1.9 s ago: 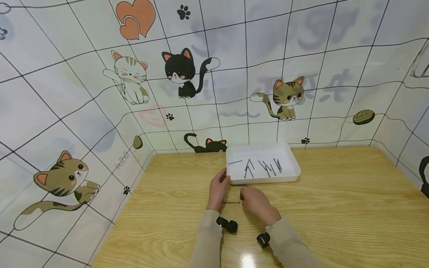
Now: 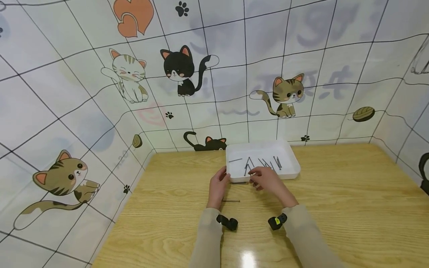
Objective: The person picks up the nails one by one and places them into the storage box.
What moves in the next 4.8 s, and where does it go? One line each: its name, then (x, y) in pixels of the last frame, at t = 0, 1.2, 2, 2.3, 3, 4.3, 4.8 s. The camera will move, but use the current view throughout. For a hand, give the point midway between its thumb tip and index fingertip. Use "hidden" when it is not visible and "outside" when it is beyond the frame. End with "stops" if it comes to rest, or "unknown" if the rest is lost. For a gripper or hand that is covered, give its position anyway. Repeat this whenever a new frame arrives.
right hand: (252, 176) (258, 166) (258, 163) (258, 163) (258, 161) (238, 190) (235, 196)

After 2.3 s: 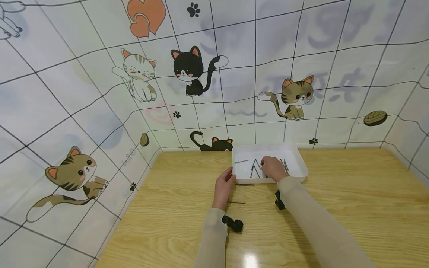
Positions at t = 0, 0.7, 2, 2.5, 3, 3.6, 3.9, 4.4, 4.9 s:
dark metal nail: (237, 203) (237, 203) (237, 203) (237, 203) (237, 203) (239, 202) (242, 200) (249, 196) (260, 179)
right hand: (265, 165) (265, 162) (244, 191) (242, 198) (243, 202) (250, 206) (251, 202) (254, 198) (263, 179)

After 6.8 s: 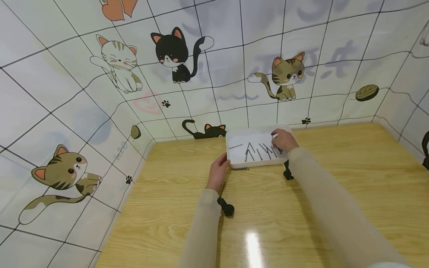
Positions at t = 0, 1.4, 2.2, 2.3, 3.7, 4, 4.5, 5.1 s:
dark metal nail: (224, 188) (224, 188) (224, 188) (224, 188) (228, 192) (231, 189) (235, 181) (242, 161)
right hand: (276, 138) (264, 136) (235, 176) (232, 181) (233, 191) (237, 190) (237, 184) (242, 160)

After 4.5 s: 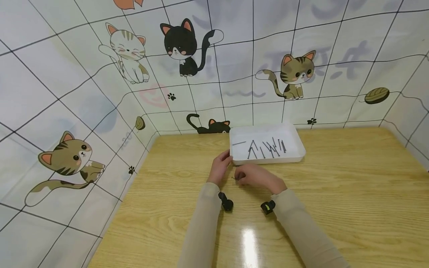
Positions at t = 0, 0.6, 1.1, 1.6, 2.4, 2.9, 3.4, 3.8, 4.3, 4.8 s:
dark metal nail: (237, 178) (245, 158) (260, 141) (264, 143) (264, 148) (265, 149) hidden hidden hidden (270, 148)
right hand: (239, 181) (246, 157) (260, 139) (265, 142) (265, 144) (266, 142) (264, 139) (264, 141) (259, 151) (250, 163)

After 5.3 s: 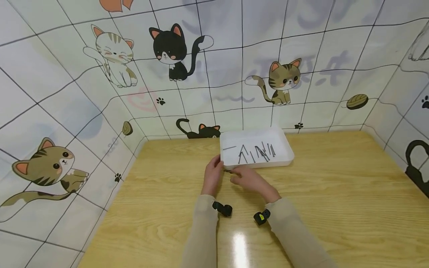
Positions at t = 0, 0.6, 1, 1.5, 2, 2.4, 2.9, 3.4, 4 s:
dark metal nail: (231, 171) (231, 171) (231, 171) (233, 183) (234, 186) (235, 185) (237, 185) (239, 184) (240, 179)
right hand: (234, 175) (234, 178) (237, 179) (237, 183) (238, 188) (240, 186) (242, 186) (242, 186) (241, 181)

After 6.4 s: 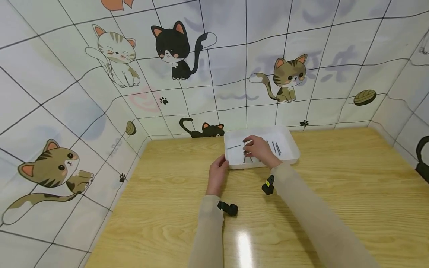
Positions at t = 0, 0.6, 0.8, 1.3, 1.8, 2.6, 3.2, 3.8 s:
dark metal nail: (244, 147) (241, 150) (239, 152) (238, 156) stops
right hand: (246, 145) (243, 148) (241, 149) (240, 150) (239, 149) (239, 157) (241, 174) (237, 180)

